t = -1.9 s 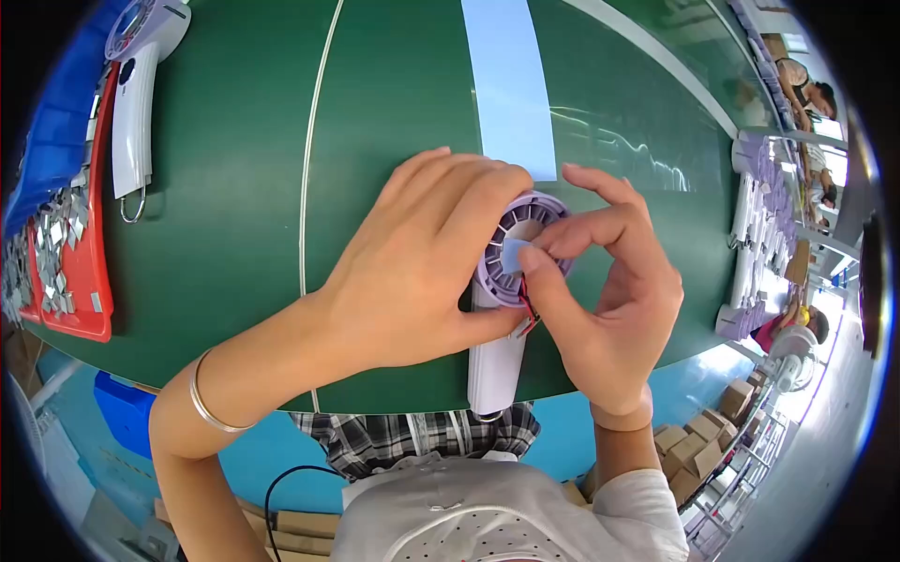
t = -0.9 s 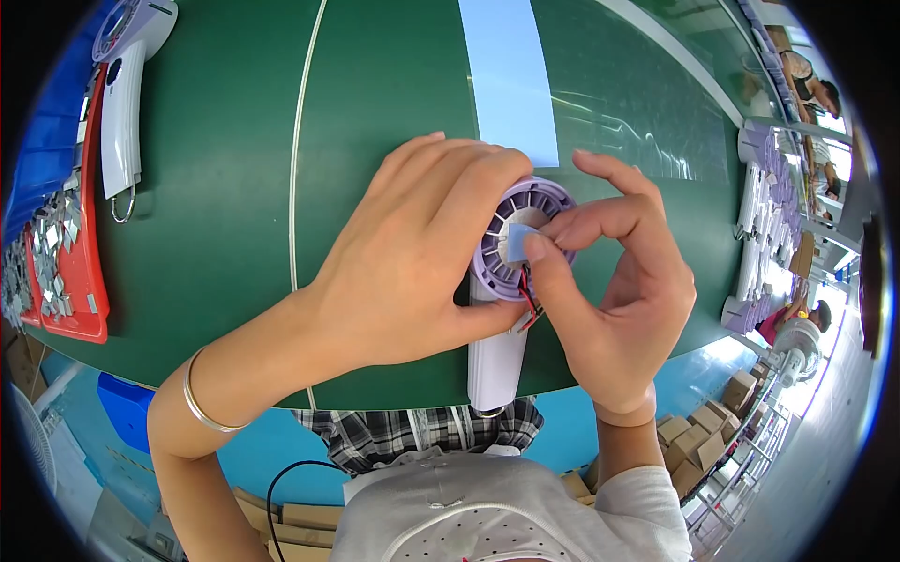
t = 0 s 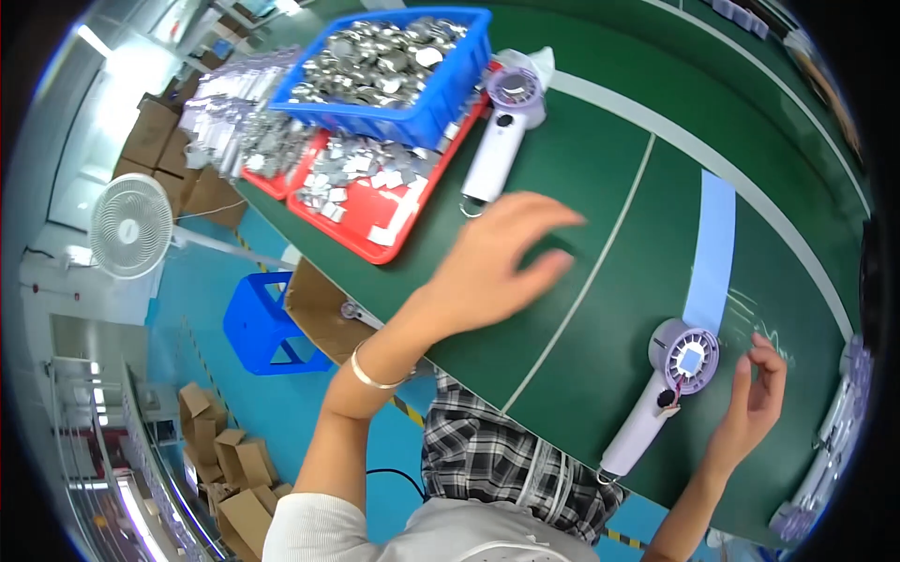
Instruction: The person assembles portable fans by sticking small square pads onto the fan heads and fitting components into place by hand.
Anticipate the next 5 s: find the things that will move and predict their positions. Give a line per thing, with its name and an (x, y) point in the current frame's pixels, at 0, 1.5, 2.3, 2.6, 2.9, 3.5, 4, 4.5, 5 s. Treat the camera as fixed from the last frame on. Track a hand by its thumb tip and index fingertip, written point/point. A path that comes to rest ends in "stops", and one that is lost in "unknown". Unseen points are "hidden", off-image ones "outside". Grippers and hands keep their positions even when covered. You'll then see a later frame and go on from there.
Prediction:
lilac handheld fan: (661, 393) (661, 393) (660, 404) (658, 407) (658, 408) (661, 408) (651, 411) (646, 404) (649, 413)
small square metal block: hidden (710, 340) (690, 359) (690, 359) (688, 357) (687, 358) (677, 363) stops
left hand: (551, 270)/(570, 220) (698, 349)/(720, 306) (655, 400)/(708, 326) (657, 397)/(708, 326) (658, 394)/(708, 325) (662, 394)/(710, 322) (652, 409)/(700, 339) (650, 407)/(690, 327) (651, 411)/(690, 335)
right hand: (744, 362)/(749, 353) (698, 356)/(714, 341) (684, 378)/(698, 355) (683, 379)/(702, 356) (686, 382)/(701, 353) (677, 381)/(694, 352) (727, 345)/(732, 324) (742, 264)/(743, 252) (733, 181)/(732, 184)

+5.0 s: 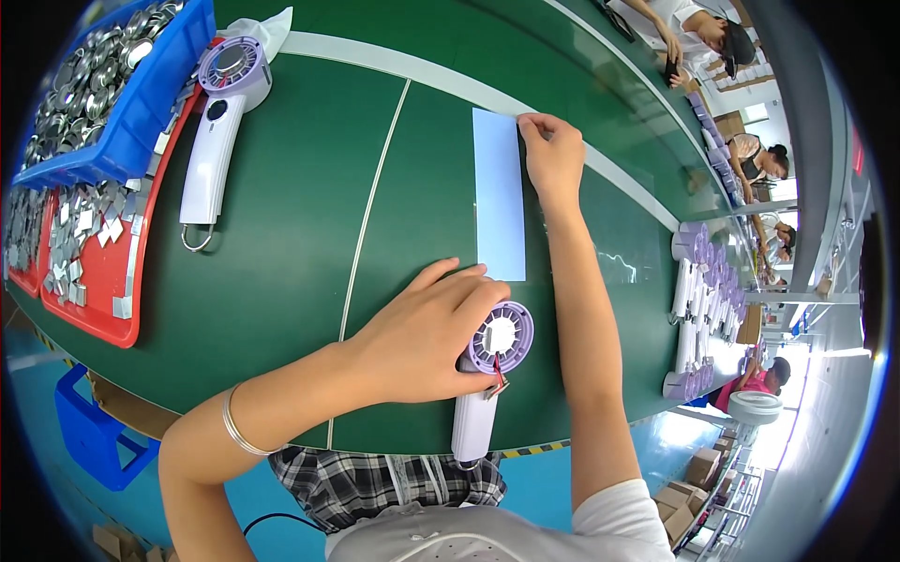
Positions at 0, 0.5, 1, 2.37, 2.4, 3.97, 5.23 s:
small blue square pad: hidden hidden (518, 122) (495, 355) (492, 354) (502, 343) (501, 343)
right hand: (523, 120)/(520, 123) (514, 124)/(509, 126) (516, 118)/(520, 119) (501, 358)/(517, 352) (500, 357)/(516, 351) (511, 346)/(522, 341) (510, 346)/(524, 342)

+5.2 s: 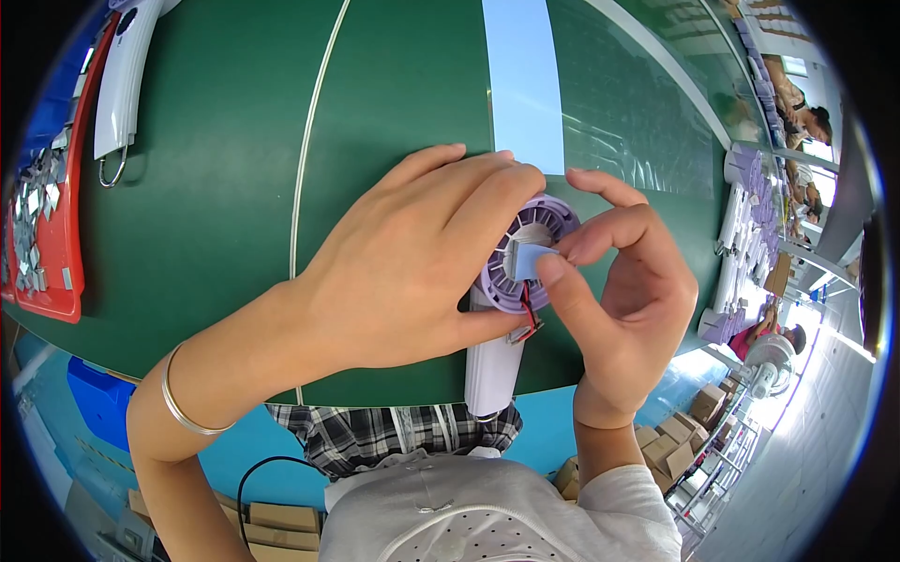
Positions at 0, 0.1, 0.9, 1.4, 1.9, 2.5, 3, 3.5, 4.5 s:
lilac handheld fan: (505, 303) (503, 304) (514, 306) (510, 304) (504, 334) (502, 316) stops
left hand: (496, 305)/(539, 184) (495, 305)/(539, 184) (504, 306)/(549, 183) (503, 303)/(564, 192) (514, 317)/(518, 305) (508, 322)/(590, 221) (511, 320)/(587, 214) (507, 312)/(582, 214) (506, 308)/(591, 223)
right hand: (545, 267)/(568, 264) (544, 267)/(567, 263) (581, 283)/(617, 249) (516, 331)/(547, 310) (554, 329)/(577, 311) (544, 317)/(549, 298) (530, 299)/(543, 287) (537, 297)/(550, 270) (539, 278)/(541, 236)

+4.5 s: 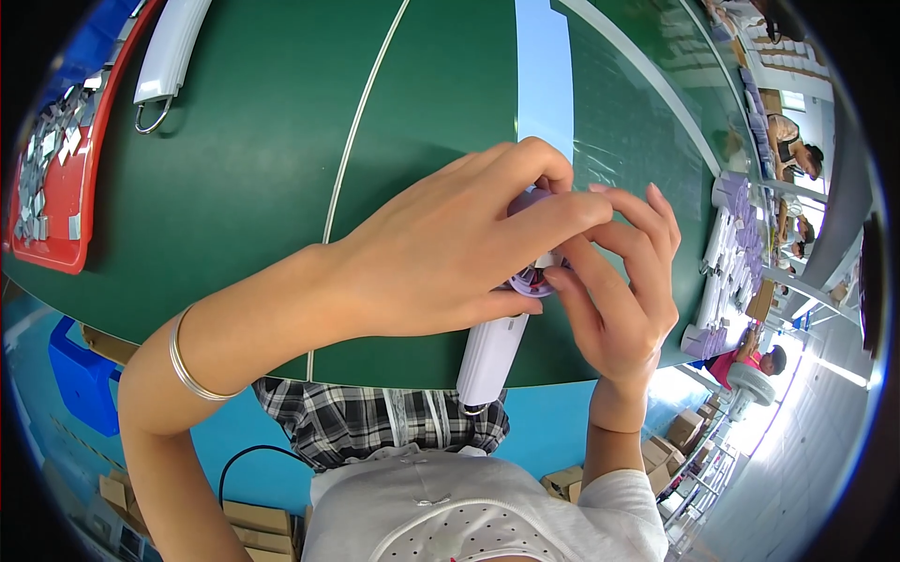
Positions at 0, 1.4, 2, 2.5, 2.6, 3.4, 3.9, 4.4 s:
lilac handheld fan: (509, 298) (526, 322) (540, 295) (527, 295) (527, 295) (527, 295) (524, 293) (519, 288)
small blue square pad: hidden hidden hidden (557, 33) (556, 32) (553, 26) (585, 30) (569, 276)
left hand: (514, 297)/(597, 219) (523, 280)/(604, 192) (531, 306)/(575, 177) (527, 311)/(553, 183) unknown
right hand: (545, 270)/(553, 229) (525, 263)/(556, 254) (618, 166)/(621, 155) (576, 28)/(572, 26) (574, 29)/(570, 27) (559, 25)/(561, 25) (595, 26)/(612, 18) (573, 282)/(609, 252)

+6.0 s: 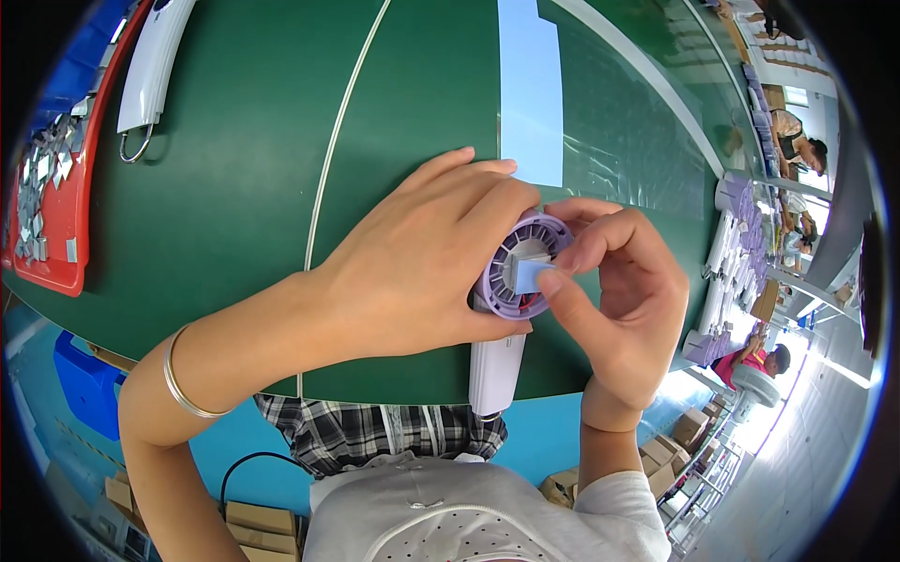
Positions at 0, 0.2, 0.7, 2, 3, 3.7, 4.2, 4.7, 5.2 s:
lilac handheld fan: (506, 309) hidden hidden (486, 294) (489, 296) (480, 290) (493, 289) (491, 296) (495, 309)
small blue square pad: hidden (534, 276) (534, 277) (520, 234) (521, 233) hidden hidden hidden hidden
round metal cap: hidden hidden hidden hidden hidden (492, 282) (541, 254) stops

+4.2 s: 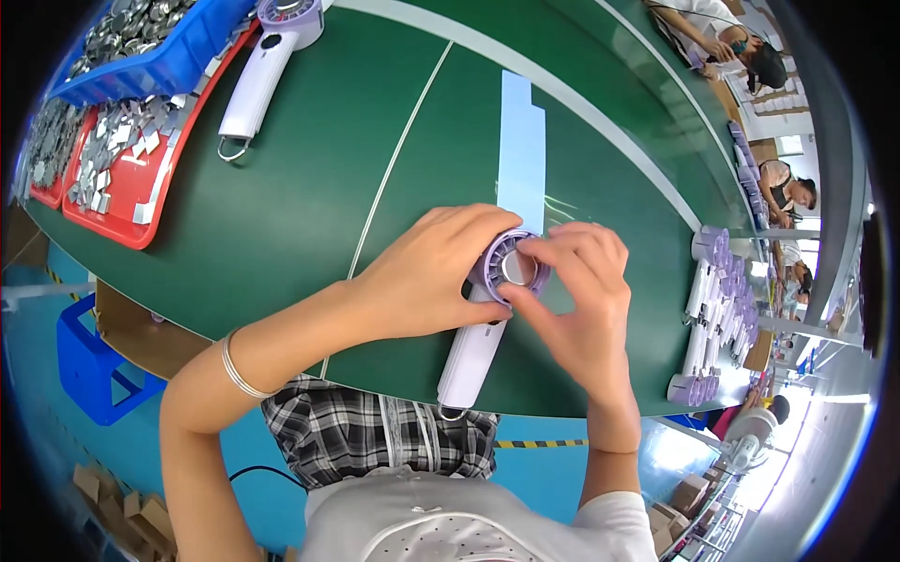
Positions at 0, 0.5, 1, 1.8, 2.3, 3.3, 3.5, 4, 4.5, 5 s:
lilac handheld fan: (488, 312) (486, 314) (489, 319) (348, 129) (297, 56) (325, 58) stops
lilac handheld fan: hidden hidden hidden (707, 272) (707, 272) (500, 308) (475, 297) (478, 305) (478, 299) (487, 299)
round metal cap: (519, 266) (523, 271) (519, 273) (375, 66) (353, 0) stops
left hand: (495, 313)/(518, 220) (498, 316)/(528, 232) (503, 315)/(535, 227) (367, 112)/(392, 37) (310, 120)/(325, 85) (519, 324)/(562, 224) (494, 300)/(540, 209) (482, 298)/(505, 277) (488, 286)/(506, 277) (483, 284)/(500, 266)
right hand: (510, 291)/(528, 251) (524, 294)/(532, 254) (517, 297)/(528, 262) (531, 315)/(553, 274) (666, 312)/(691, 309) (483, 368)/(528, 325) (523, 320)/(537, 295) (555, 213)/(579, 187) (542, 221)/(568, 194) (548, 226)/(569, 195)

